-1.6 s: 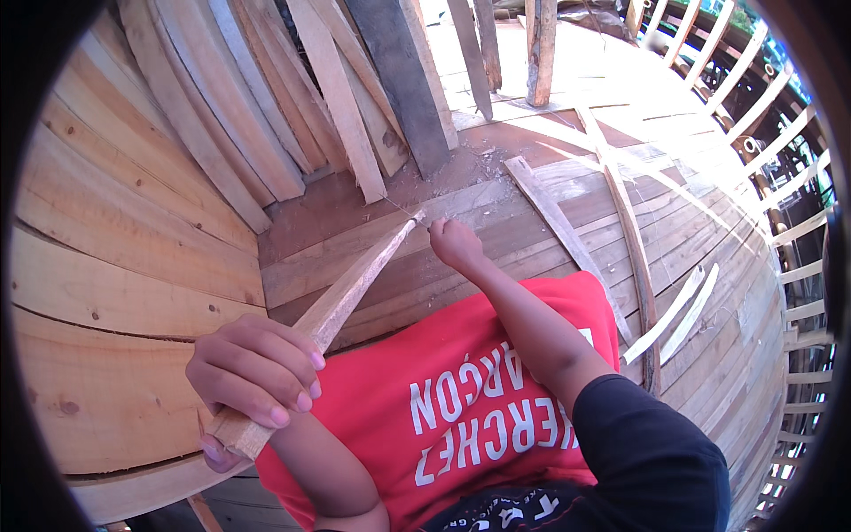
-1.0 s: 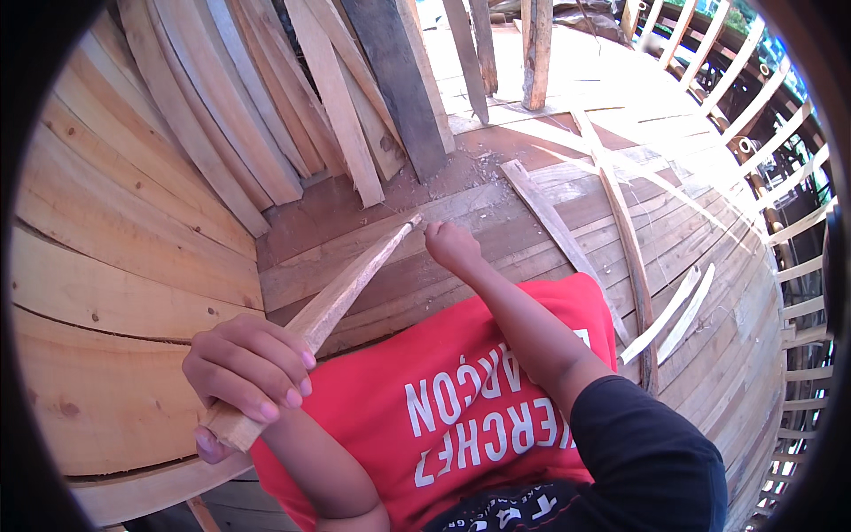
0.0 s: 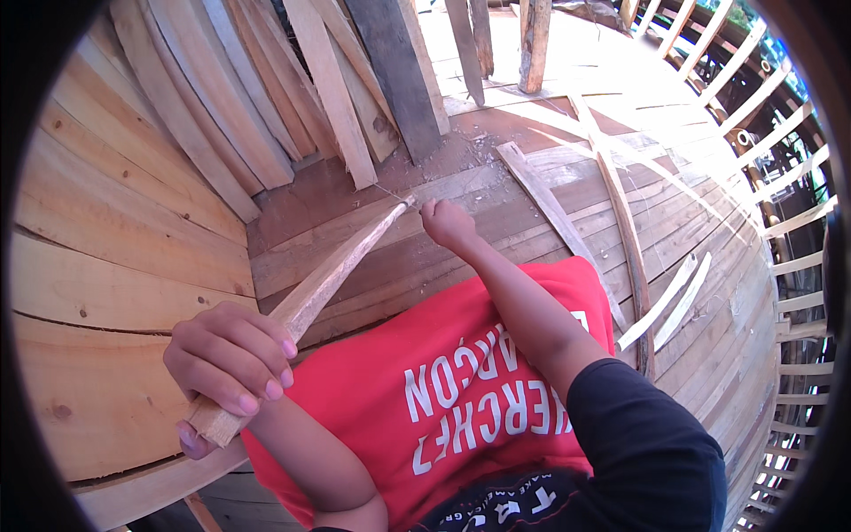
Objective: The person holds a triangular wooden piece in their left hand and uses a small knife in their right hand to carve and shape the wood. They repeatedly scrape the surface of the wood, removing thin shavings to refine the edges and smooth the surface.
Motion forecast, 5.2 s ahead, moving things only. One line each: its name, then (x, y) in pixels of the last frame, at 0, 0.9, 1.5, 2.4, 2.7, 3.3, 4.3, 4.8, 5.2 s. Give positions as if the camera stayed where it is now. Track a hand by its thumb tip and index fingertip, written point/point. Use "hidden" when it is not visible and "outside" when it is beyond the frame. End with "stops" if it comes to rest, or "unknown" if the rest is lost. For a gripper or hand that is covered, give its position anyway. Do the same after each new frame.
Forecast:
triangular wooden piece: (308, 301) (286, 294) (288, 294) (221, 307) (189, 333) (178, 348) stops
small knife: (410, 203) (369, 216) (357, 227) (444, 200) (446, 274) (459, 212) (411, 210) (422, 193) (413, 202)
left hand: (199, 445)/(244, 403) (177, 429)/(207, 393) (174, 428)/(207, 395) (141, 393)/(152, 329) (136, 417)/(132, 344) (128, 416)/(123, 343) (125, 406)/(124, 337) (124, 409)/(121, 337) (124, 416)/(117, 346)
right hand: (420, 201)/(427, 220) (399, 208)/(407, 233) (393, 209)/(403, 235) (455, 209)/(464, 212) (467, 267)/(463, 256) (468, 230)/(472, 222) (426, 233)/(421, 213) (438, 223)/(429, 197) (424, 233)/(415, 207)

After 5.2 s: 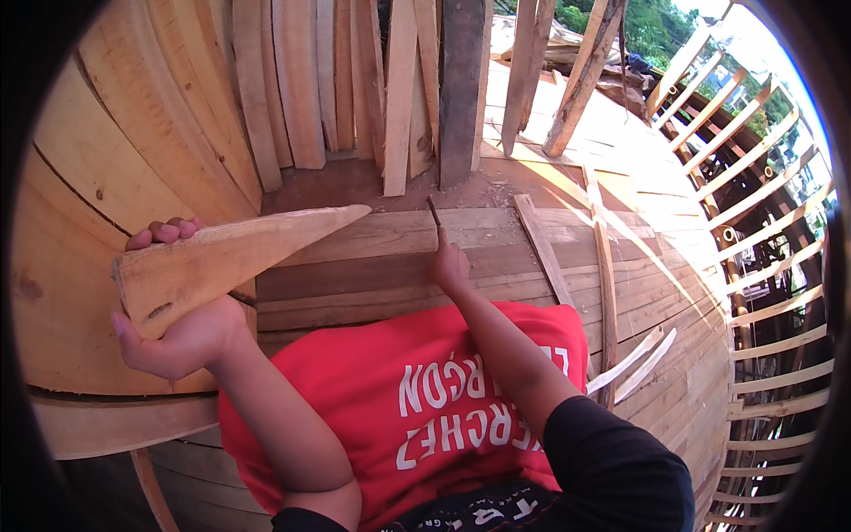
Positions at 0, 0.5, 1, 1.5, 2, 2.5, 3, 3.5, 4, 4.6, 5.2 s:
triangular wooden piece: (221, 259) (210, 261) (217, 256) (212, 257) (211, 255) (211, 261) (261, 252) (263, 246) (264, 245) stops
small knife: (437, 222) (441, 222) (456, 222) (397, 236) (432, 228) (473, 214) (485, 245) (497, 236) (500, 271) (544, 296) (547, 283)
left hand: (116, 318)/(142, 234) (106, 334)/(128, 241) (116, 322)/(140, 234) (116, 324)/(143, 231) (114, 317)/(148, 224) (125, 303)/(160, 218) (163, 289)/(216, 208) (143, 290)/(188, 210) stops
right hand: (439, 252)/(437, 227) (444, 257)/(445, 230) (450, 255)/(455, 230) (420, 262)/(410, 237) (454, 253)/(452, 229) (487, 237)/(490, 238) (502, 257)/(501, 248) (515, 250)/(512, 243) (523, 264)/(521, 257) (569, 299)/(562, 294) (568, 287)/(568, 292)

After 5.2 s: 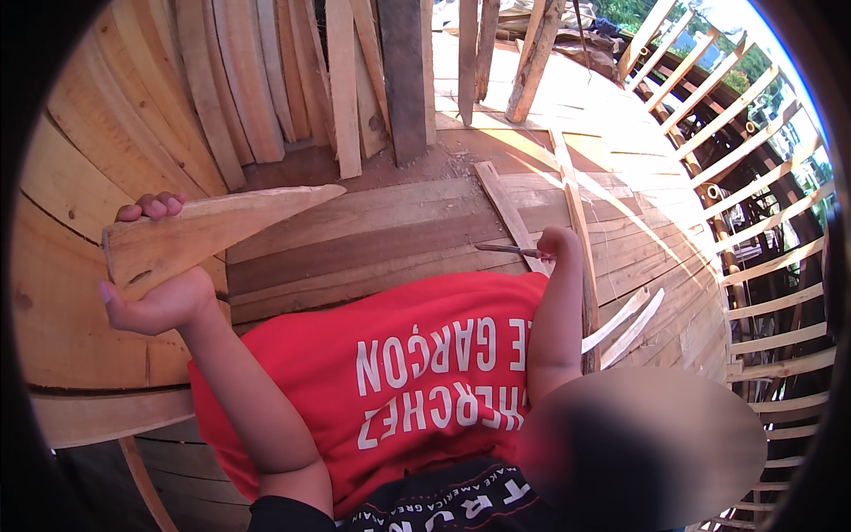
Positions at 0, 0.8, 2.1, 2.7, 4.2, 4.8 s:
triangular wooden piece: (203, 231) (202, 233) (200, 234) (201, 231) (251, 220) (266, 216)
small knife: (517, 250) (516, 261) (458, 213) (462, 214) (377, 200) (361, 186)
left hand: (103, 284)/(136, 208) (101, 284)/(135, 206) (102, 284)/(136, 205) (105, 284)/(142, 204) (143, 276)/(184, 215) (133, 280)/(167, 217)
right hand: (540, 252)/(540, 258) (538, 266)/(538, 271) (468, 237)/(458, 236) (465, 241)/(458, 237) (379, 208)/(384, 234) (368, 198)/(372, 219)

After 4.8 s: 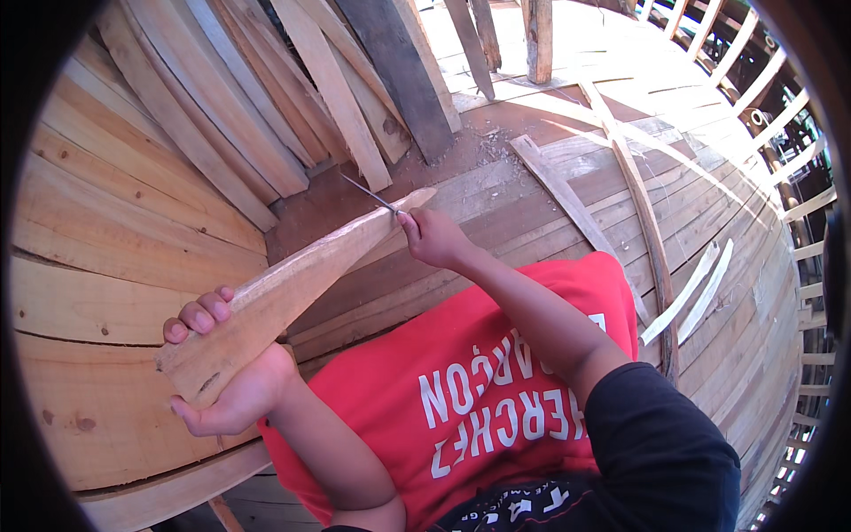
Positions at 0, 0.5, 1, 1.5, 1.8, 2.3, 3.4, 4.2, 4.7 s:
triangular wooden piece: (277, 297) (272, 297) (272, 295) (269, 297) (269, 299) hidden (280, 295) (298, 323) (292, 333)
small knife: (387, 205) (361, 225) (369, 217) (383, 207) (385, 209) (384, 209) (403, 200) (426, 204) (385, 200)
right hand: (397, 217)/(409, 236) (389, 227)/(403, 244) (385, 227)/(400, 241) (395, 221)/(410, 232) (400, 220)/(407, 226) (405, 220)/(412, 221) (424, 212)/(428, 212) (427, 212)/(430, 236) (401, 214)/(412, 229)

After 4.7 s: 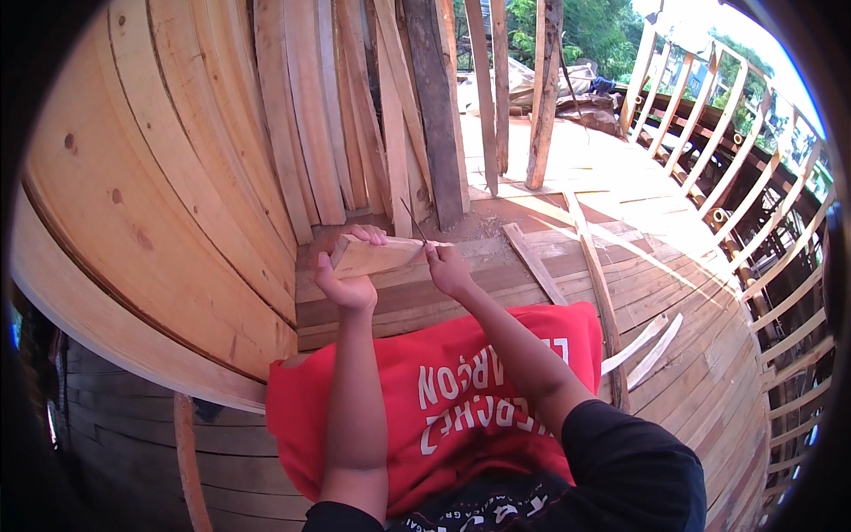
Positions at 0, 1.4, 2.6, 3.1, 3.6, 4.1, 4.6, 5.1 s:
triangular wooden piece: (379, 255) (426, 241) (413, 237) (418, 235) (422, 236) (438, 230) (413, 233) (421, 229)
small knife: (422, 234) (439, 239) (424, 241) (416, 246) (423, 244) (455, 239) (421, 238) (438, 237)
left hand: (321, 255)/(362, 240) (369, 260)/(394, 231) (347, 255)/(370, 225) (358, 258)/(380, 228) (368, 257)/(387, 233) (387, 258)/(405, 234) (355, 253)/(371, 230) (369, 255)/(386, 230)
right hand: (431, 245)/(433, 260) (454, 240)/(447, 265) (448, 243)/(443, 268) (446, 246)/(443, 273) (453, 243)/(450, 268) (471, 242)/(466, 263) (446, 238)/(445, 264) (457, 239)/(454, 264)

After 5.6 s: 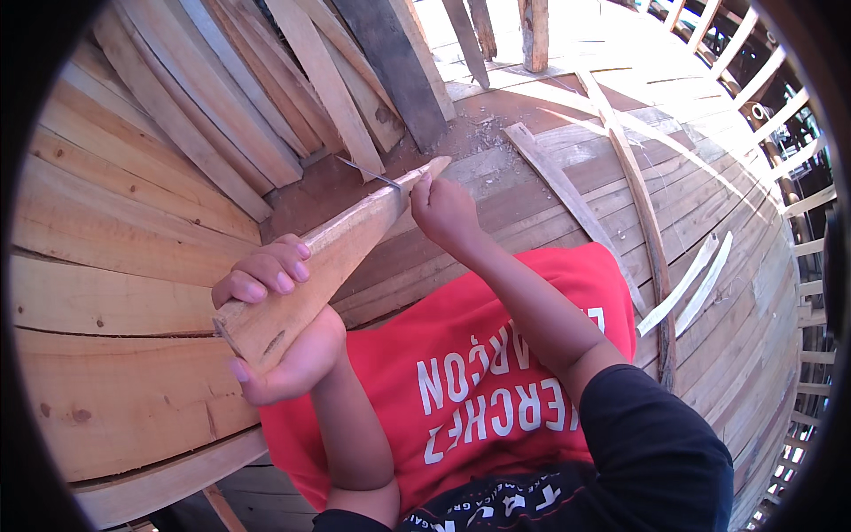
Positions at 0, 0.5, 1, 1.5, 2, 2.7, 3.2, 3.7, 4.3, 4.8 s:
triangular wooden piece: (323, 265) (314, 266) (330, 262) (315, 267) (319, 258) (322, 257) (321, 259) (320, 259) (330, 252) (342, 252)
small knife: (392, 184) (364, 203) (410, 173) (362, 203) (389, 186) (382, 189) (364, 201) (359, 199) (380, 188) (406, 174)
left hand: (229, 366)/(249, 291) (236, 366)/(252, 294) (247, 381)/(268, 297) (235, 374)/(253, 299) (224, 363)/(243, 290) (229, 361)/(246, 292) (240, 352)/(257, 288) (246, 350)/(263, 287) (252, 350)/(271, 285) (263, 347)/(283, 283)
right hand: (415, 182)/(420, 211) (411, 185)/(419, 218) (428, 176)/(435, 205) (411, 187)/(419, 218) (413, 185)/(420, 217) (408, 186)/(417, 221) (397, 194)/(407, 229) (397, 190)/(408, 227) (417, 181)/(425, 213) (423, 176)/(429, 207)

